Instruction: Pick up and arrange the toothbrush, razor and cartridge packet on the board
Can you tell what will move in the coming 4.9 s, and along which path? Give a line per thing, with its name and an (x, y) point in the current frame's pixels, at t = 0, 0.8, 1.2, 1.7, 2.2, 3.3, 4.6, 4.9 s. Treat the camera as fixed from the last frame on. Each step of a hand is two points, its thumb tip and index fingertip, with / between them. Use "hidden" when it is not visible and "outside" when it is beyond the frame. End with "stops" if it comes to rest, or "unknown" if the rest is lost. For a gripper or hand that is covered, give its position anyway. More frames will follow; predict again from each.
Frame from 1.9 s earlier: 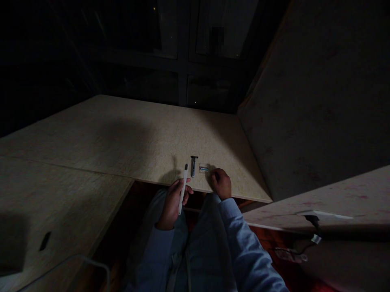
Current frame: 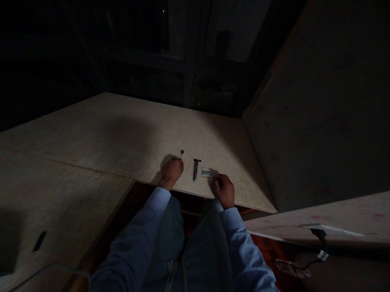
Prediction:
black and silver razor handle: (196, 170) (192, 172) (192, 195) (189, 198) (199, 194) (204, 215) (196, 196) (198, 190)
dark razor cartridge: (197, 160) (196, 158) (195, 175) (196, 178) (208, 187) (213, 209) (233, 192) (238, 193)
left hand: (181, 163)/(182, 166) (194, 169)/(194, 166) (194, 190)/(195, 183) (192, 185)/(191, 184) (198, 193)/(197, 190) (201, 212)/(200, 224) (201, 190)/(197, 184) (201, 183)/(199, 178)
right hand: (216, 180)/(213, 179) (216, 180)/(213, 178) (216, 180)/(213, 178) (221, 181)/(218, 181) (211, 191)/(208, 182) (216, 221)/(206, 198) (231, 198)/(232, 185) (236, 198)/(237, 186)

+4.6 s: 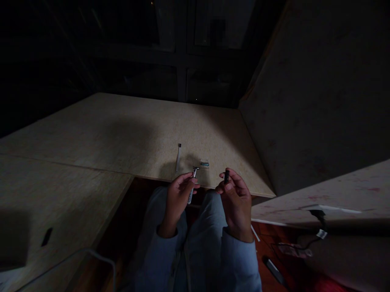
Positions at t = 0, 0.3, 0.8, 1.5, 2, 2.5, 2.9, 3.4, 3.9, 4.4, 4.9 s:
white toothbrush: (178, 158) (178, 158) (178, 158) (178, 158) (178, 158) (186, 163) (185, 176) (198, 184) (206, 187) (212, 195) (208, 188)
black and silver razor handle: (193, 184) (195, 179) (220, 174) (219, 168) stops
dark razor cartridge: (227, 176) (231, 177) (242, 177) (239, 179) (226, 184) (218, 183) (214, 188) (223, 186) (221, 185) (222, 183) (223, 188)
left hand: (198, 178)/(194, 174) (198, 172)/(196, 169) (220, 171)/(220, 170) (199, 159)/(198, 156) (176, 166)/(177, 164) (183, 172)/(184, 171) (203, 183)/(201, 189) (197, 194)/(194, 212) (200, 197)/(206, 196) (204, 203)/(210, 211) (201, 197)/(206, 204)
right hand: (226, 183)/(228, 171) (231, 183)/(232, 172) (244, 183)/(243, 174) (245, 186)/(238, 175) (231, 190)/(225, 176) (218, 190)/(218, 177) (215, 196)/(214, 179) (230, 195)/(220, 179) (226, 192)/(219, 177) (228, 191)/(220, 176) (229, 196)/(220, 179)

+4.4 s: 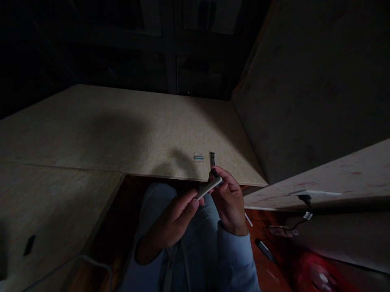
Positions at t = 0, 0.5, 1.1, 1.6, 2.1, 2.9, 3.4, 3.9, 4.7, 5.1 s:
white toothbrush: (207, 190) (201, 183) (199, 183) (202, 186) (198, 182) (181, 167) (190, 160) (188, 151) (197, 166) (197, 176)
dark razor cartridge: (216, 176) (217, 182) (218, 181) (218, 181) (215, 181) (205, 172) (207, 167) (201, 159) (200, 170) (208, 174)
left hand: (199, 198)/(205, 205) (195, 191)/(201, 198) (196, 193)/(203, 195) (197, 196)/(204, 199) (195, 191)/(202, 193) (194, 170)/(197, 169) (207, 166)/(202, 169) (199, 156)/(197, 154) (201, 174)/(200, 165) (188, 183)/(193, 177)
right hand: (222, 184)/(215, 169) (224, 189)/(214, 172) (224, 188)/(213, 172) (222, 185)/(212, 170) (219, 185)/(210, 171) (205, 178)/(205, 168) (204, 175)/(209, 163) (201, 161)/(201, 158) (205, 169)/(199, 165) (211, 179)/(207, 169)

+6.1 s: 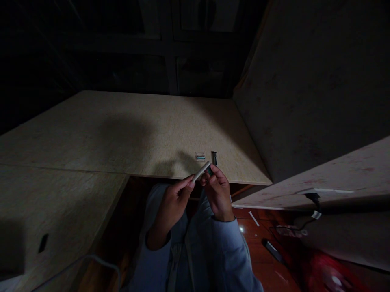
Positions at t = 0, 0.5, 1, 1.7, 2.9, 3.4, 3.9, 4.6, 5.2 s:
white toothbrush: (199, 174) (199, 173) (202, 179) (200, 174) (197, 171) (196, 171) (196, 168) (203, 162) (212, 151)
dark razor cartridge: (210, 171) (210, 173) (211, 174) (213, 173) (210, 174) (219, 166) (223, 165) (233, 166) (240, 159)
left hand: (195, 183)/(198, 177) (194, 183)/(197, 177) (195, 187)/(200, 182) (194, 183)/(198, 178) (193, 180)/(197, 178) (194, 181)/(196, 176) (196, 178)/(196, 175) (205, 169)/(203, 168) (214, 151)/(212, 156)
right hand: (212, 176)/(209, 166) (213, 180)/(209, 169) (214, 180)/(210, 169) (217, 179)/(212, 167) (214, 182)/(209, 170) (217, 173)/(220, 164) (221, 170)/(224, 163) (232, 170)/(232, 165) (240, 163)/(240, 158)

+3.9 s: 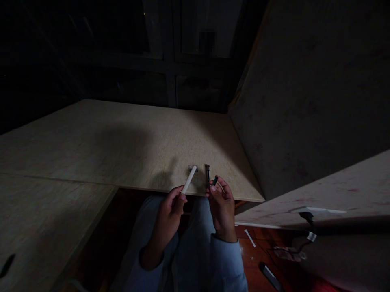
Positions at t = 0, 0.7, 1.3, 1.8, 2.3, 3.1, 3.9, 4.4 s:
white toothbrush: (188, 182) (195, 176) (205, 165) (195, 163) (174, 164) (172, 168) stops
dark razor cartridge: (215, 181) (225, 182) (232, 174) (222, 174) (199, 164) (217, 167) (249, 176) (250, 176)
left hand: (187, 194)/(187, 190) (197, 184)/(195, 182) (206, 165)/(205, 170) (196, 167)/(193, 168) (170, 171)/(173, 169) (171, 174)/(171, 172) stops
right hand: (212, 186)/(217, 178) (224, 186)/(224, 180) (231, 179)/(232, 173) (220, 178)/(224, 174) (197, 169)/(202, 166) (218, 171)/(216, 170) (250, 179)/(249, 178) (250, 180)/(250, 179)

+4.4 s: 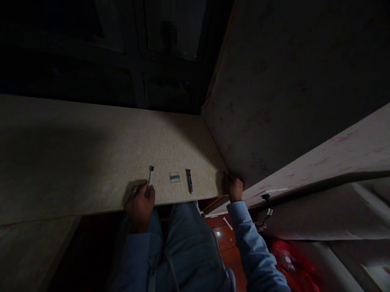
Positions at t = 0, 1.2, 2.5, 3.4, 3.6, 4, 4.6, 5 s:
white toothbrush: (150, 181) (154, 180) (214, 179) stops
left hand: (151, 186)/(149, 183) (154, 186)/(156, 181) (212, 177)/(212, 177) (174, 183)/(175, 175) (174, 183)/(175, 177) (173, 183)/(174, 177) (171, 180)/(175, 178) (172, 178)/(175, 179)
right hand: (227, 177)/(226, 177) (227, 179)/(227, 175) (228, 179)/(225, 177) (215, 184)/(219, 179) (216, 184)/(218, 181) (221, 185)/(221, 181) (192, 180)/(191, 176) (192, 183)/(190, 178)

